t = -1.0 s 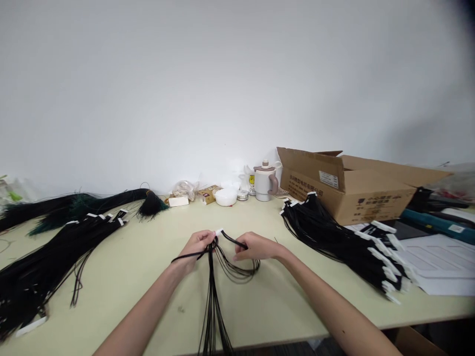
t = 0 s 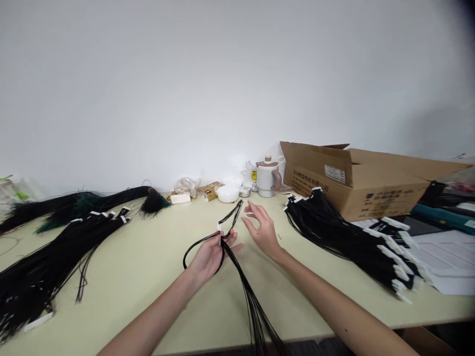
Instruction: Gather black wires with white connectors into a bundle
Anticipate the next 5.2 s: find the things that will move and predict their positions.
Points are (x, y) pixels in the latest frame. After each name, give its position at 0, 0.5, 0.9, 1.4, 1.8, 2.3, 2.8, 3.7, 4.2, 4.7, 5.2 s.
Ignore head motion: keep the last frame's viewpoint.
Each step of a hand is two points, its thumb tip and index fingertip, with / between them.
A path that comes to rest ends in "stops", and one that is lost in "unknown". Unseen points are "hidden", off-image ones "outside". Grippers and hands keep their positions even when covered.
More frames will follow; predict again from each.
right hand: (246, 218)/(245, 202) (229, 243)/(223, 242) (230, 245)/(223, 243) (274, 197)/(270, 201) (240, 231)/(237, 230) (237, 235)/(238, 237) (236, 236)/(237, 237) (235, 236)/(232, 239) (231, 246)/(223, 248) (229, 245)/(223, 246) (273, 199)/(269, 198)

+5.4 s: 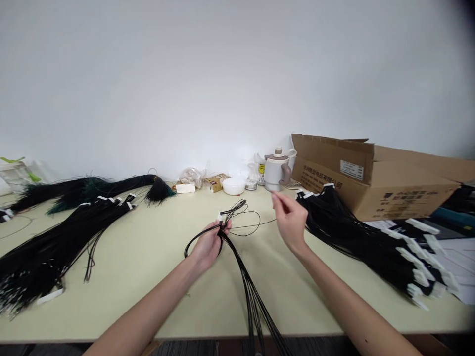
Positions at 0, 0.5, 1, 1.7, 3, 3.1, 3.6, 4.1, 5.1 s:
left hand: (223, 223)/(224, 222) (223, 220)/(225, 223) (223, 220)/(224, 223) (225, 219)/(227, 226) (231, 225)/(237, 230) (231, 225)/(236, 229) (228, 225)/(231, 225) (228, 226)/(231, 226) (219, 222)/(221, 219)
right hand: (274, 199)/(270, 195) (244, 227)/(245, 232) (243, 228)/(244, 234) (244, 225)/(244, 228) (269, 204)/(272, 204) (268, 205)/(269, 202) (238, 238)/(229, 238) (238, 237)/(230, 238) (250, 217)/(242, 219)

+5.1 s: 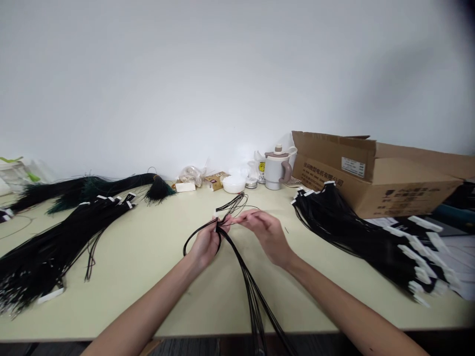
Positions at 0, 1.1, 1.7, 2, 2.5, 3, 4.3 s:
black wire bundle with white connector: (219, 228) (227, 233) (232, 239) (232, 240) (227, 234) (228, 235) (224, 231)
left hand: (220, 220)/(222, 218) (228, 222)/(232, 223) (233, 225)/(233, 233) (234, 227)/(235, 234) (230, 223)/(235, 226) (231, 225)/(235, 224) (227, 223)/(229, 223)
right hand: (250, 216)/(242, 218) (244, 226)/(244, 228) (243, 228)/(241, 229) (243, 229)/(240, 232) (266, 207)/(264, 202) (249, 228)/(237, 228) (269, 200)/(263, 205)

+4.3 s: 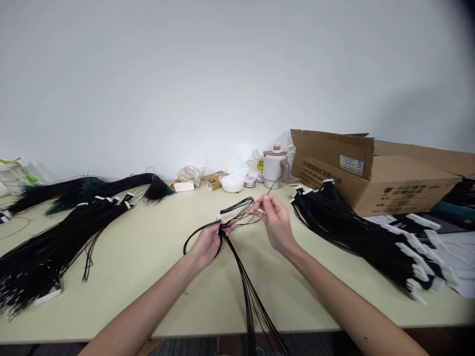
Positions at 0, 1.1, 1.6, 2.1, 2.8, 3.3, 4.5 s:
black wire bundle with white connector: (221, 230) (226, 232) (228, 234) (231, 236) (226, 234) (224, 232) (219, 230)
right hand: (266, 199)/(260, 204) (239, 226)/(244, 233) (239, 226)/(240, 232) (239, 229)/(237, 233) (266, 203)/(272, 199) (237, 237)/(229, 237) (285, 194)/(281, 189)

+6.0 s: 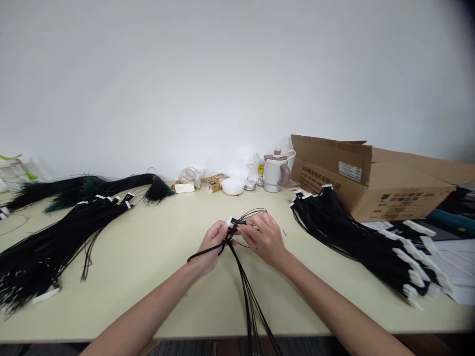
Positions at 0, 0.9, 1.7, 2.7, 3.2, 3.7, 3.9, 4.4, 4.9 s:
left hand: (229, 225)/(232, 232) (232, 228)/(236, 236) (232, 228)/(235, 232) (231, 229)/(232, 231) (228, 226)/(231, 226) (224, 225)/(223, 224) (225, 224)/(224, 225) (227, 224)/(232, 230) (229, 225)/(232, 230)
right hand: (243, 229)/(243, 231) (244, 231)/(241, 234) (269, 206)/(269, 202) (237, 240)/(232, 242) (241, 229)/(234, 229) (289, 193)/(285, 192) (257, 215)/(254, 213) (241, 228)/(244, 233) (241, 229)/(241, 234)

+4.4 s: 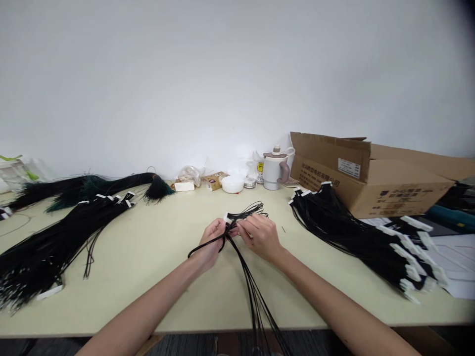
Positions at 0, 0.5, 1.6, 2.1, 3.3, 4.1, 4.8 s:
left hand: (226, 221)/(231, 227) (228, 222)/(231, 228) (229, 223)/(231, 229) (231, 225)/(233, 233) (226, 222)/(228, 222) (224, 221)/(224, 219) (225, 221)/(224, 224)
right hand: (240, 226)/(243, 230) (240, 226)/(240, 232) (241, 226)/(241, 232) (239, 226)/(239, 232) (241, 236)/(231, 237) (240, 232)/(231, 230) (257, 213)/(252, 209)

